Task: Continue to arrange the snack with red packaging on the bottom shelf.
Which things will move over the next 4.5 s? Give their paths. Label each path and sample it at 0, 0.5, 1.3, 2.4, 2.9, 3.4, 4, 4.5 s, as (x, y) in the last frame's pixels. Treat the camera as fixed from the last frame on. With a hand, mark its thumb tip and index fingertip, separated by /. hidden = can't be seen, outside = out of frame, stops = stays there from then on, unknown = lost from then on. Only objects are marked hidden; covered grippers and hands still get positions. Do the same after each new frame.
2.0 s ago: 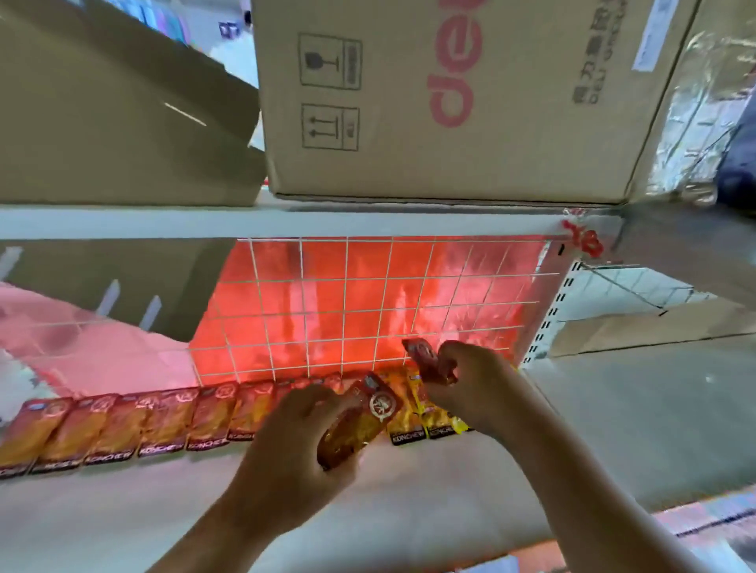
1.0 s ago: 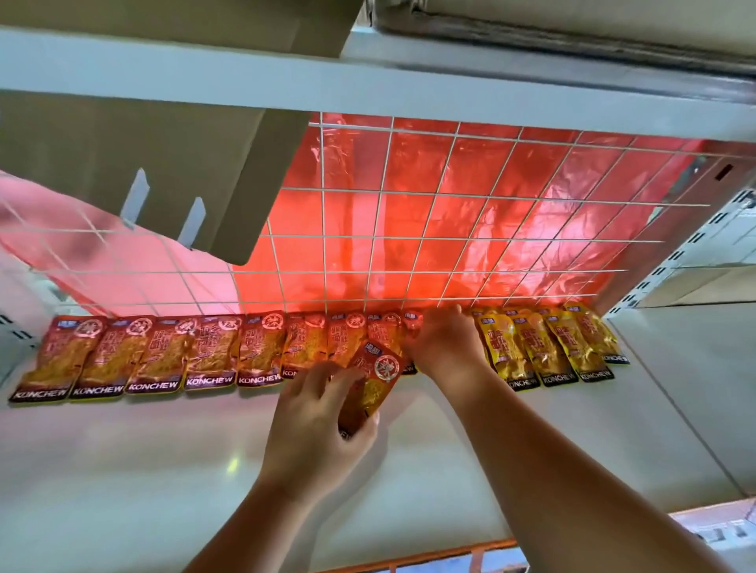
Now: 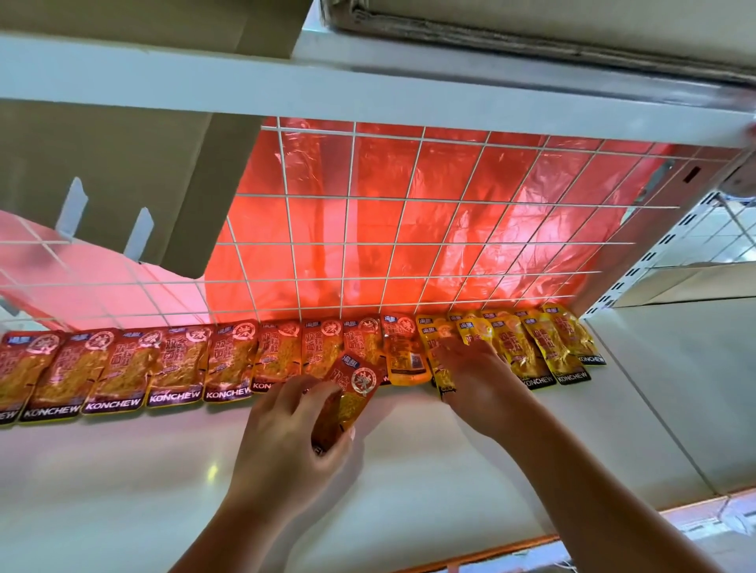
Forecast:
red snack packet: (404, 348) (397, 343) (451, 454) (401, 341) (390, 341) (403, 348) (400, 348) (395, 345)
right hand: (446, 388)/(434, 344) (390, 388)/(389, 353) (504, 478)/(514, 476) (398, 350)/(416, 352) (373, 343)/(397, 329) (415, 337)/(425, 341) (425, 380)/(407, 352) (392, 385)/(383, 337)

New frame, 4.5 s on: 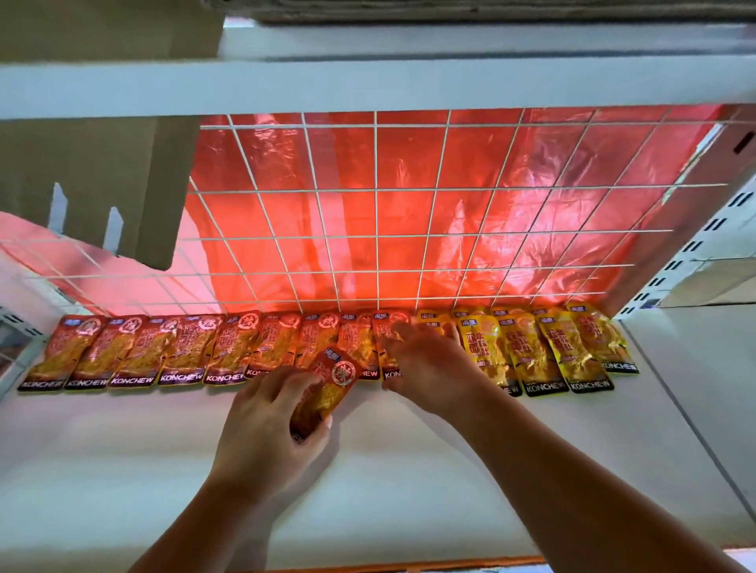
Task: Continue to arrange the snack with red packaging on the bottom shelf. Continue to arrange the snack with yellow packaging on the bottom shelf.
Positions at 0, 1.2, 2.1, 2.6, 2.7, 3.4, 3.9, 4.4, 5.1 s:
red snack packet: (323, 392) (325, 390) (325, 391) (326, 392) (326, 391) (317, 386) (109, 384) outside outside
left hand: (327, 422)/(315, 382) (328, 419)/(317, 383) (327, 419)/(314, 383) (328, 419)/(317, 381) (329, 419)/(317, 382) (325, 416)/(313, 374) (187, 405)/(174, 371) (52, 374)/(37, 357) (61, 369)/(36, 348)
right hand: (380, 381)/(376, 331) (440, 405)/(429, 352) (450, 405)/(435, 352) (474, 394)/(470, 343) (472, 395)/(473, 344) (383, 410)/(387, 368) (221, 405)/(234, 349) (111, 420)/(128, 369) (130, 429)/(151, 381)

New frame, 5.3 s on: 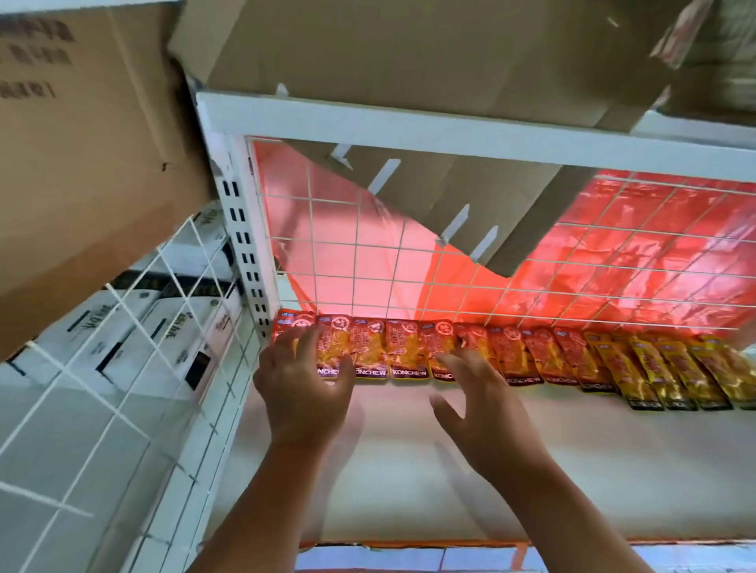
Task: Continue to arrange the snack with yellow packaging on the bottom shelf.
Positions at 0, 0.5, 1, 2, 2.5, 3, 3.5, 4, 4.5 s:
red snack packet: (293, 334) (286, 355) stops
left hand: (343, 358)/(318, 333) outside unknown
right hand: (432, 398)/(438, 361) outside unknown

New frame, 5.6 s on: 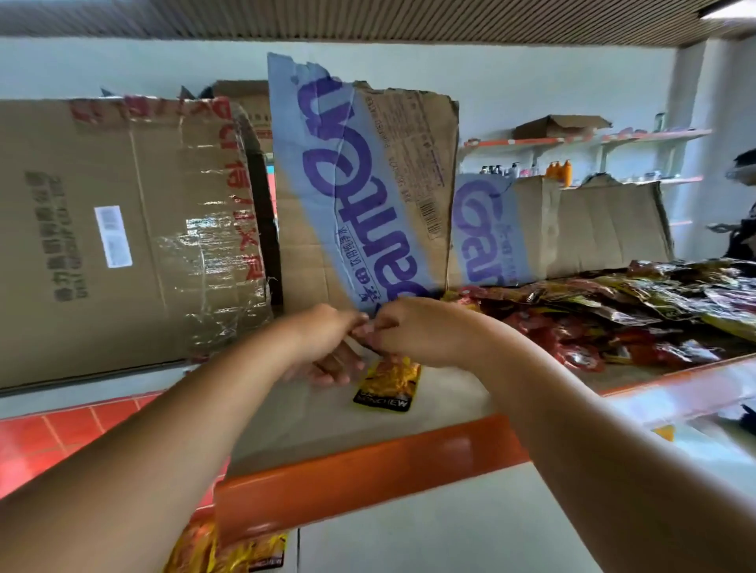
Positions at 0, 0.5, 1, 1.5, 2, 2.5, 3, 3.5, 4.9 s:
yellow snack packet: (389, 383) (359, 371) (361, 396) (261, 414) (84, 467) outside (247, 539) (259, 528) (259, 550)
red snack packet: (358, 338) (307, 378) (277, 389) (149, 428) outside outside outside outside outside
left hand: (362, 321)/(363, 347) (317, 363)/(302, 372) (302, 397)/(286, 387) (190, 448)/(189, 423) (0, 530)/outside outside outside outside outside
right hand: (365, 337)/(383, 354) (347, 382)/(367, 362) (337, 397)/(349, 385) (238, 419)/(261, 406) (76, 494)/(96, 471) outside (230, 560)/(249, 553) (247, 545)/(269, 532) outside

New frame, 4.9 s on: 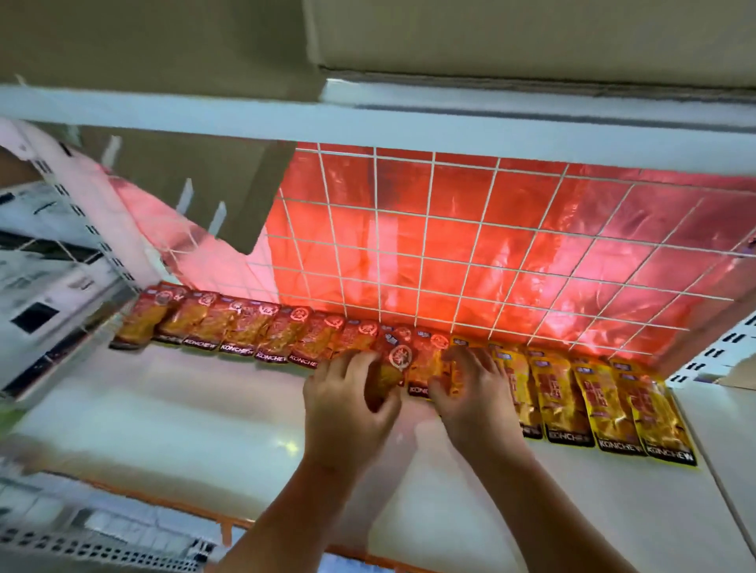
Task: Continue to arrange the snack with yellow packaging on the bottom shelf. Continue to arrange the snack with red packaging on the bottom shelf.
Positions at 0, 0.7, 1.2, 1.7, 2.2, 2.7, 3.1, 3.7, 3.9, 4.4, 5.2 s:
red snack packet: (389, 369) (180, 325) (192, 312) (192, 317) (193, 317) (181, 314) (173, 320) stops
left hand: (395, 389)/(377, 360) (172, 343)/(155, 323) (184, 312)/(173, 300) (179, 320)/(180, 306) (187, 326)/(177, 310) (177, 334)/(173, 312) (196, 355)/(199, 331) unknown
right hand: (430, 378)/(441, 360) (205, 394)/(212, 375) (208, 391)/(217, 376) (208, 394)/(217, 377) (209, 395)/(217, 378) (209, 391)/(221, 373) (222, 387)/(232, 365) unknown

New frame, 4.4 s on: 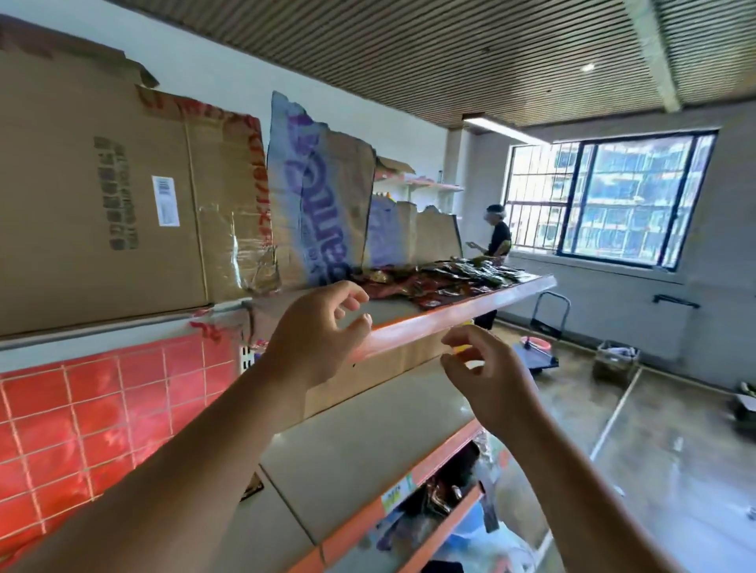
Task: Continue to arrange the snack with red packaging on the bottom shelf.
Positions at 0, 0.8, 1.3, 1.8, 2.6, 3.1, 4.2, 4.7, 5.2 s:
red snack packet: hidden (378, 288) (365, 299) (352, 306) (326, 308) (292, 312) outside outside outside
red snack packet: hidden hidden (377, 275) (383, 287) (372, 299) (336, 299) outside outside outside
left hand: (367, 316)/(368, 303) (360, 301)/(360, 299) (358, 302)/(356, 294) (354, 302)/(347, 301) (335, 319)/(321, 306) (294, 329)/(292, 324) outside outside outside
right hand: (440, 357)/(440, 347) (383, 301)/(382, 288) (380, 272)/(371, 273) (372, 284)/(366, 286) (377, 304)/(373, 297) (338, 309)/(347, 304) outside outside outside

